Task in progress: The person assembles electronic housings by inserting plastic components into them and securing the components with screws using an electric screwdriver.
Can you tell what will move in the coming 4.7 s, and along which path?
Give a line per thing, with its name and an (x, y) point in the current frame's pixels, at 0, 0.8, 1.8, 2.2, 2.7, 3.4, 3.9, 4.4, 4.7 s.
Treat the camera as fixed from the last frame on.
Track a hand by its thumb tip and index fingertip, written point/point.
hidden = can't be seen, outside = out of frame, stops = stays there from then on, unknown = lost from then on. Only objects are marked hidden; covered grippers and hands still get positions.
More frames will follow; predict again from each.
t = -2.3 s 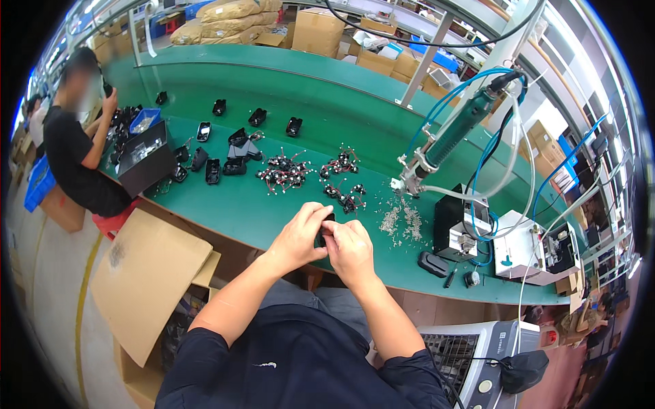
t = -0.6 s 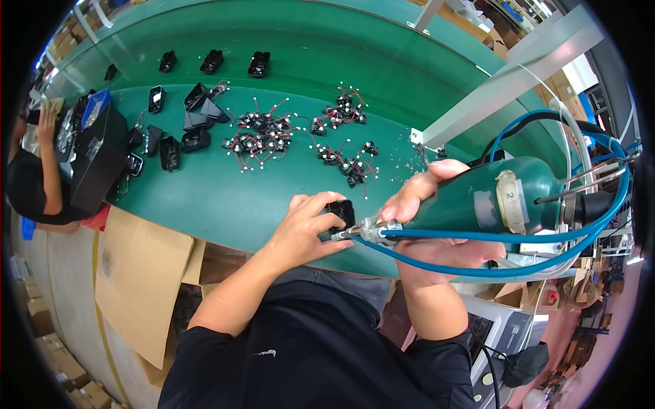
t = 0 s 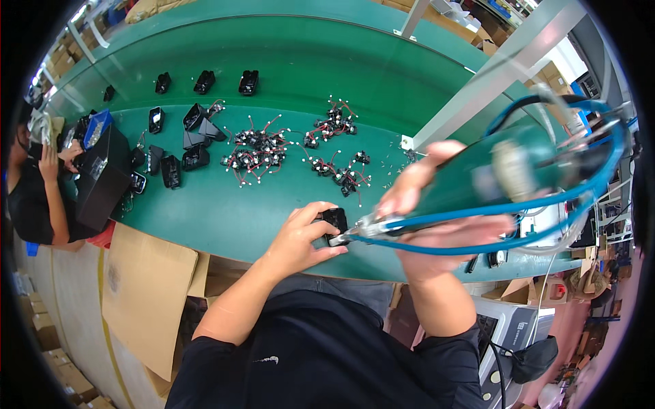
green electric screwdriver: (481, 182) (450, 190) (499, 183) (506, 106) stops
black plastic housing: (334, 223) (336, 234) (284, 83) (277, 77) (250, 81) stops
black plastic housing: (171, 172) (171, 172) (171, 172) (171, 172) (171, 172) (171, 172) (171, 172) (172, 167) (187, 203)
small black component with red wires: hidden hidden hidden hidden hidden (342, 168) (363, 214) (346, 228) (348, 233)
left hand: (341, 252)/(334, 233) (342, 260)/(342, 212) (295, 94)/(285, 72) (266, 96)/(276, 61) (180, 186)/(171, 157) (246, 326)/(274, 327) (315, 365)/(327, 349) (180, 188)/(161, 147) (201, 221)/(179, 186)
right hand: (515, 241)/(429, 139) (472, 237)/(384, 155) (485, 188)/(506, 138) (420, 354)/(406, 313) (302, 339)/(303, 337) (337, 181)/(345, 180) (345, 214)/(345, 203) (338, 231)/(337, 210) (336, 234)/(335, 226)

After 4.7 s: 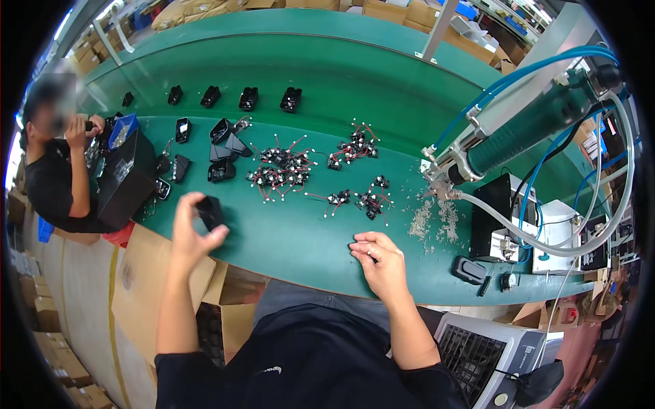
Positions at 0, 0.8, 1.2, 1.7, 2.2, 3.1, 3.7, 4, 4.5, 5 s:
green electric screwdriver: (522, 131) (522, 131) (522, 131) (522, 131) (496, 191) (478, 226) (471, 231) (529, 215) (455, 214) (438, 218)
black plastic housing: (211, 213) (352, 257) (353, 256) (352, 250) (353, 247) (351, 244) (352, 244) (352, 248) stops
small black component with red wires: (365, 253) (356, 264) (353, 259) (352, 254) (353, 252) hidden hidden hidden hidden hidden
left hand: (223, 231)/(204, 195) (355, 277)/(359, 235) (352, 274)/(360, 236) (359, 273)/(359, 233) (358, 273)/(350, 253) (359, 273)/(349, 254) (358, 272)/(350, 253) (357, 272)/(349, 252) (360, 275)/(355, 224) (359, 275)/(354, 220)
right hand: (354, 253)/(353, 245) (358, 271)/(359, 266) (355, 268)/(356, 263) (451, 221)/(484, 204) (531, 228)/(466, 154) (505, 271)/(427, 192) (498, 270)/(424, 198) (558, 263)/(480, 156) (493, 254)/(410, 174) (468, 250)/(395, 189)

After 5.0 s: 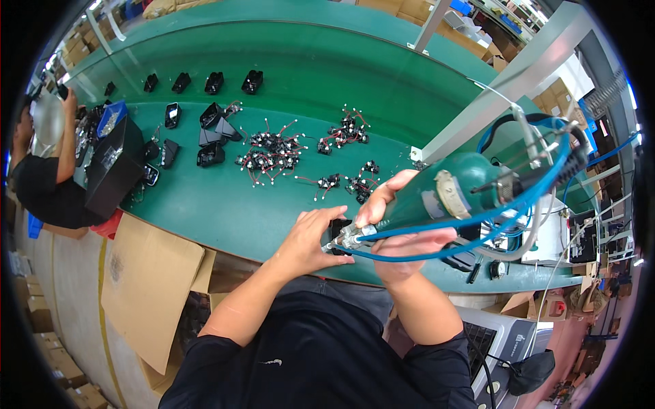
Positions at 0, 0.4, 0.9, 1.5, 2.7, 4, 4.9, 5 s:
green electric screwdriver: (430, 201) (563, 179) (530, 133) stops
black plastic housing: (341, 235) (294, 190) (286, 84) (242, 85) stops
black plastic housing: (211, 155) (211, 155) (211, 155) (211, 155) (256, 253) (276, 247) (299, 245) (308, 246)
small black component with red wires: hidden hidden hidden hidden (321, 178) (342, 234) (330, 243) (319, 256)
left hand: (349, 262)/(345, 206) (302, 214)/(303, 164) (283, 104)/(285, 72) (196, 174)/(188, 158) (284, 265)/(270, 234) (291, 270)/(275, 217) (316, 269)/(300, 219) (319, 270)/(309, 222)
right hand: (461, 232)/(387, 173) (587, 205)/(542, 124) (500, 196)/(542, 177) (354, 188)/(356, 185) (313, 189)/(331, 178) (344, 245)/(347, 227) (337, 248)/(338, 242) (329, 260)/(331, 254)

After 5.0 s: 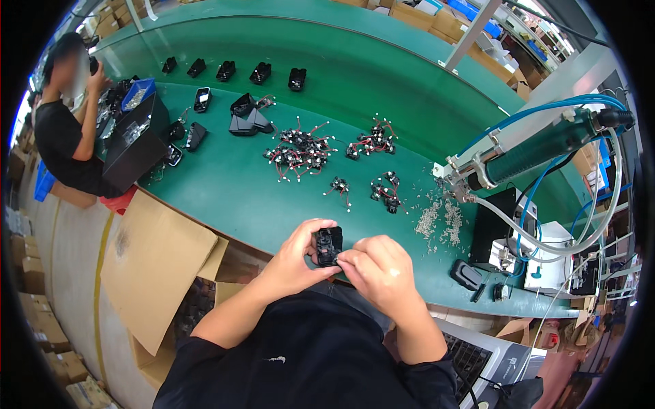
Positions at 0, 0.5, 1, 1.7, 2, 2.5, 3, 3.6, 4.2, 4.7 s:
green electric screwdriver: (530, 150) (530, 150) (530, 150) (530, 150) (530, 150) (536, 179) (528, 213) (481, 218) (466, 219) (469, 198)
black plastic housing: (329, 245) (334, 249) (335, 253) (345, 248) (347, 241) (352, 235) (355, 236) (354, 237) (353, 234) (356, 243)
small black component with red wires: (337, 257) hidden hidden (343, 258) (345, 248) (349, 241) (353, 242) hidden hidden hidden
left hand: (333, 271)/(329, 223) (335, 270)/(344, 225) (332, 270)/(347, 224) (339, 265)/(352, 230) (342, 259)/(354, 224) (353, 259)/(351, 228) (355, 261)/(350, 240) (357, 263)/(350, 243) (356, 262)/(350, 241) (355, 268)/(357, 226)
right hand: (345, 262)/(349, 256) (345, 267)/(345, 260) (344, 270)/(347, 266) (346, 264)/(347, 257) (349, 254)/(352, 247) (553, 176)/(575, 168) (583, 240)/(528, 148) (511, 269)/(447, 178) (502, 265)/(436, 187) (512, 246)/(439, 161)

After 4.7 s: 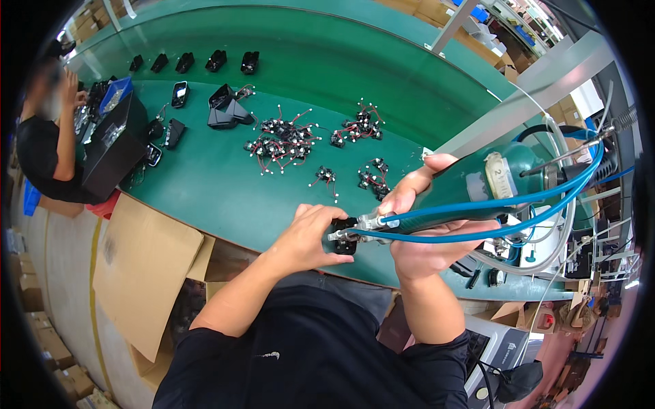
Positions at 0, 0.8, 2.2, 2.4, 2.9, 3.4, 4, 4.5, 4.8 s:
green electric screwdriver: (466, 187) (455, 195) (561, 184) (565, 139) stops
black plastic housing: (345, 235) (340, 236) (284, 56) stops
black plastic housing: (239, 112) (239, 112) (246, 115) (238, 122) (220, 156) (255, 219) (277, 249) (309, 242) (312, 238)
small black component with red wires: hidden hidden (324, 176) (324, 176) (326, 176) (334, 189) (341, 211) (357, 231) (343, 234)
left hand: (346, 260)/(345, 216) (347, 261)/(346, 217) (247, 124)/(253, 104) (240, 134)/(243, 115) (206, 149)/(215, 146) (226, 195)/(258, 197) (256, 219)/(290, 226) (300, 245)/(318, 217) (318, 251)/(322, 216)
right hand: (512, 237)/(431, 148) (499, 241)/(424, 155) (539, 184)/(559, 160) (526, 185)/(590, 201) (316, 187)/(329, 165) (325, 211)/(336, 170) (336, 220)/(347, 205) (350, 240)/(357, 222) (344, 240)/(344, 224)

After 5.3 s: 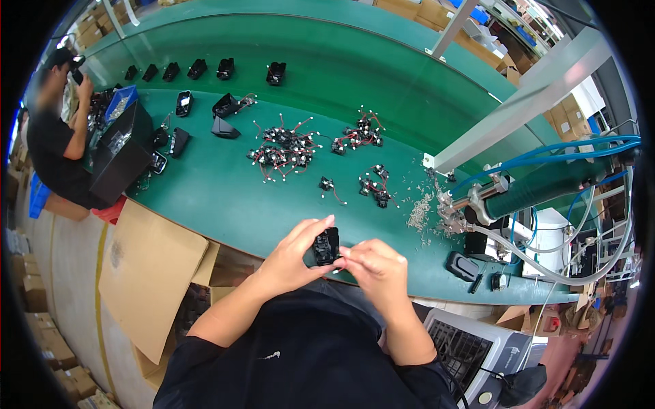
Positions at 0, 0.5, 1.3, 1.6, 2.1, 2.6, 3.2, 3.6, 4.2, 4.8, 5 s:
green electric screwdriver: (542, 185) (542, 185) (542, 185) (542, 185) (542, 185) (524, 133) (469, 214) (472, 220) (462, 208) (464, 216) (460, 218)
black plastic housing: (325, 246) (333, 247) (331, 244) (338, 245) (347, 242) (345, 238) (349, 237) (348, 236) (348, 248) stops
small black component with red wires: (340, 257) (334, 253) (332, 249) (334, 252) (342, 249) (342, 243) hidden hidden hidden hidden hidden
left hand: (329, 268)/(333, 214) (334, 266)/(344, 217) (332, 264)/(339, 216) (333, 256)/(347, 223) (342, 255)/(356, 222) (348, 262)/(343, 239) (351, 264)/(342, 247) (351, 264)/(341, 247) (348, 271)/(351, 234) stops
right hand: (342, 260)/(342, 251) (342, 263)/(344, 260) (338, 257)/(342, 253) (341, 254)/(343, 249) (349, 249)/(351, 243) (546, 124)/(537, 110) (512, 266)/(434, 171) (506, 264)/(428, 181) (508, 258)/(420, 173) (508, 264)/(421, 177) (506, 265)/(422, 179)

